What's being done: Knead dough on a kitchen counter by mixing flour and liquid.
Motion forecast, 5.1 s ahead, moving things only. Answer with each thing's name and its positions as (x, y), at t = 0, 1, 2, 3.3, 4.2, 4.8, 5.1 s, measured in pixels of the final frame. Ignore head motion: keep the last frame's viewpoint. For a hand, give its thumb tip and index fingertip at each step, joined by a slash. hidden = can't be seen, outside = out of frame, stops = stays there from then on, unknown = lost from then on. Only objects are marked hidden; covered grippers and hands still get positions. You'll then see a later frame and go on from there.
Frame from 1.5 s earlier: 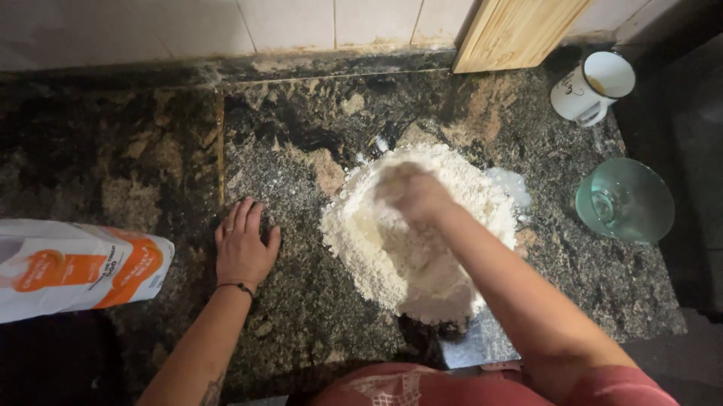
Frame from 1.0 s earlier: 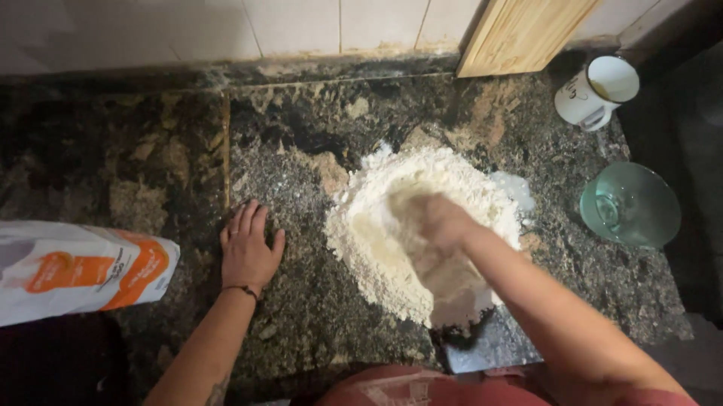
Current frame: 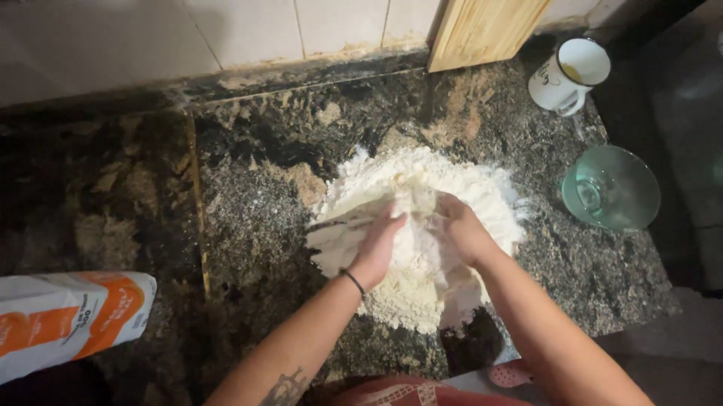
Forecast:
left hand: (411, 211)/(396, 202) (420, 247)/(413, 236) (371, 211)/(353, 194) (408, 311)/(391, 314) (396, 194)/(397, 195) (366, 274)/(379, 256) (350, 207)/(355, 213)
right hand: (422, 224)/(423, 201) (448, 248)/(437, 237) (424, 243)/(415, 222) (450, 298)/(453, 288) (432, 196)/(430, 189) (463, 182)/(450, 160) (393, 199)/(394, 192)

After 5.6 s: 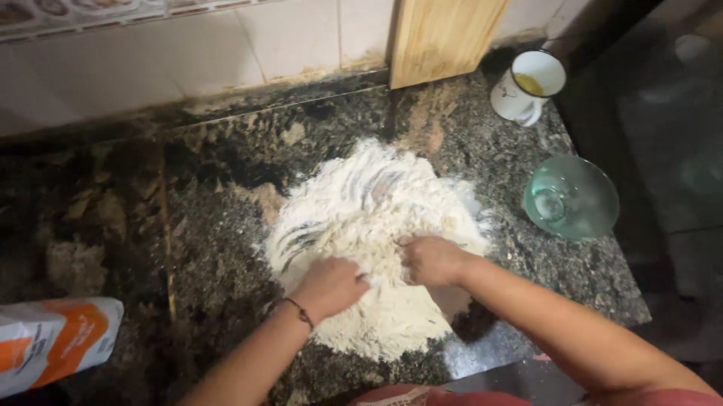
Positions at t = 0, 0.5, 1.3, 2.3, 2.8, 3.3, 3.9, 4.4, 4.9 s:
pile of flour and dough: (378, 248) (375, 251) (365, 254) (366, 255) (366, 254) (372, 257) (365, 236) (349, 241) (362, 235)
left hand: (369, 285)/(351, 288) (341, 205)/(341, 202) (334, 321)/(355, 279) (349, 295)/(336, 291) (311, 335)/(318, 309) (364, 371)/(332, 356) (362, 282)/(357, 289) (357, 309)/(358, 313) (358, 281)/(358, 285)
right hand: (404, 275)/(413, 269) (414, 213)/(421, 196) (441, 268)/(420, 247) (394, 261)/(397, 228) (415, 278)/(423, 258) (436, 318)/(446, 312) (398, 260)/(402, 250) (386, 245)/(390, 228) (397, 284)/(399, 265)

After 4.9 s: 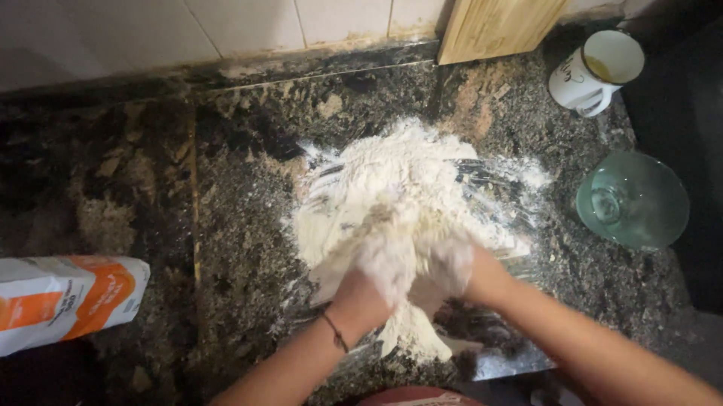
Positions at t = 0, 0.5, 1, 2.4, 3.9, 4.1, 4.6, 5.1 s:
pile of flour and dough: (398, 223) (413, 237) (411, 243) (405, 249) (492, 295) (466, 295) stops
left hand: (392, 272)/(391, 276) (408, 296)/(399, 256) (387, 304)/(380, 308) (328, 291)/(331, 257) (424, 205)/(426, 213) (413, 215)/(423, 216) (387, 180)/(396, 179) (447, 208)/(439, 216)
right hand: (429, 278)/(432, 259) (418, 243)/(422, 226) (437, 291)/(449, 270) (484, 274)/(484, 203) (412, 228)/(405, 228) (415, 212)/(392, 253) (384, 267)/(384, 254) (394, 299)/(409, 283)

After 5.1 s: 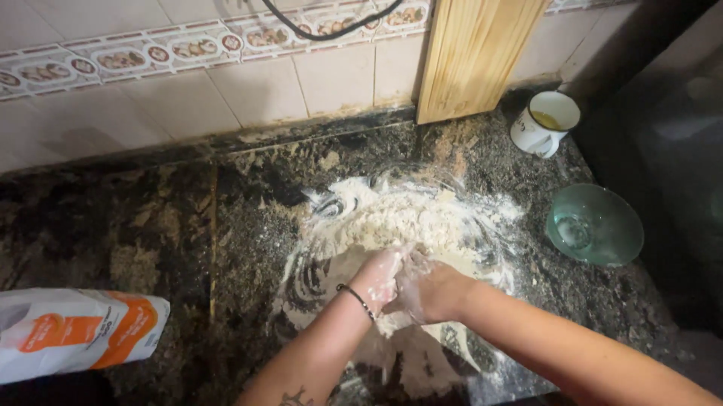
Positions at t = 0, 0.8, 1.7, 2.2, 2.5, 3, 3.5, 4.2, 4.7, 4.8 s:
pile of flour and dough: (393, 248) (393, 248) (393, 248) (393, 248) (393, 248) (393, 248) (393, 248) (391, 257) (386, 250) (378, 245)
green glass bowl: (594, 224) (594, 224) (593, 224) (507, 225) (464, 226) (440, 228) (466, 216) (577, 209) stops
left hand: (428, 240)/(423, 248) (379, 247)/(386, 257) (366, 297)/(381, 281) (360, 317)/(367, 293) (365, 325)/(368, 299) (364, 323)/(369, 296) (364, 325)/(369, 298) (356, 210)/(357, 196) (387, 233)/(385, 231) (392, 257)/(391, 245)
right hand: (383, 314)/(398, 304) (381, 277)/(392, 281) (585, 256)/(577, 255) (518, 262)/(511, 253) (480, 257)/(482, 242) (467, 253)/(469, 244) (483, 248)/(473, 246) (591, 230)/(559, 244) (417, 219)/(419, 198) (409, 245)/(399, 222)

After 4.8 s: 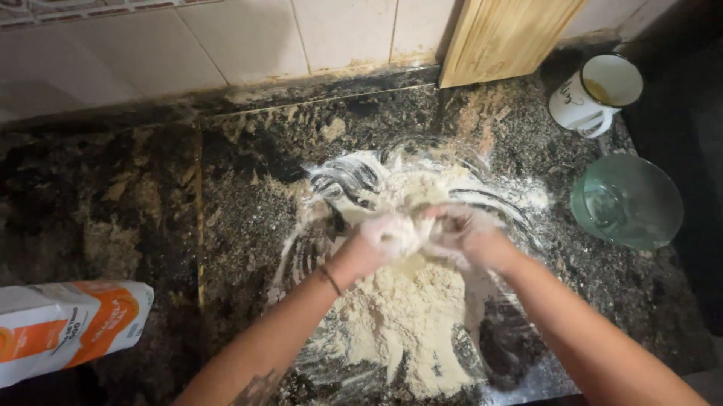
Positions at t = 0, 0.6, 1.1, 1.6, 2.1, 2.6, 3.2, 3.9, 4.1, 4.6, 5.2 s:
pile of flour and dough: (404, 276) (405, 277) (403, 270) (409, 268) (421, 263) (401, 241) (404, 266) (382, 265) (380, 258) (395, 259) (402, 268)
left hand: (402, 251)/(402, 236) (360, 230)/(351, 223) (404, 272)/(396, 273) (398, 332)/(412, 336) (414, 272)/(413, 290) (365, 257)/(374, 249) (403, 183)/(403, 179) (332, 300)/(316, 288) (299, 221)/(340, 214) (421, 295)/(397, 303) (375, 212)/(375, 200)
right hand: (425, 241)/(414, 213) (423, 248)/(403, 195) (434, 258)/(425, 237) (458, 299)/(472, 283) (483, 332)/(505, 281) (414, 288)/(421, 274) (424, 207)/(418, 200) (395, 194)/(398, 201) (375, 189)/(368, 169) (401, 253)/(412, 236) (408, 184)/(397, 186)

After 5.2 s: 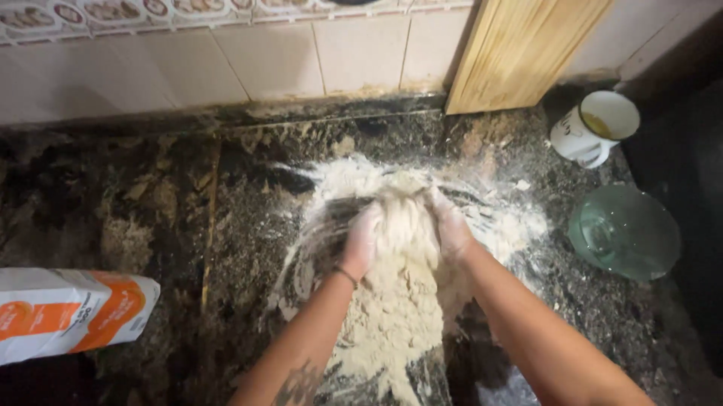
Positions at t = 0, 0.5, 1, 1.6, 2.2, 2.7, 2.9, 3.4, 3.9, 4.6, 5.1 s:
pile of flour and dough: (398, 271) (394, 274) (392, 272) (387, 264) (385, 283) (399, 262) (391, 277) (385, 272) (385, 256) (377, 280) (379, 267)
left hand: (379, 220)/(379, 208) (406, 234)/(395, 224) (353, 186)/(353, 171) (407, 298)/(397, 255) (346, 231)/(340, 214) (405, 246)/(393, 265) (394, 252)/(387, 240) (454, 273)/(445, 236) (347, 217)/(346, 205) (394, 285)/(394, 259) (383, 270)/(376, 266)
right hand: (410, 192)/(399, 195) (394, 251)/(398, 240) (443, 193)/(459, 164) (392, 320)/(384, 288) (357, 194)/(366, 191) (400, 259)/(408, 269) (395, 237)/(399, 247) (454, 240)/(452, 222) (369, 237)/(351, 204) (387, 260)/(386, 233) (403, 289)/(414, 290)

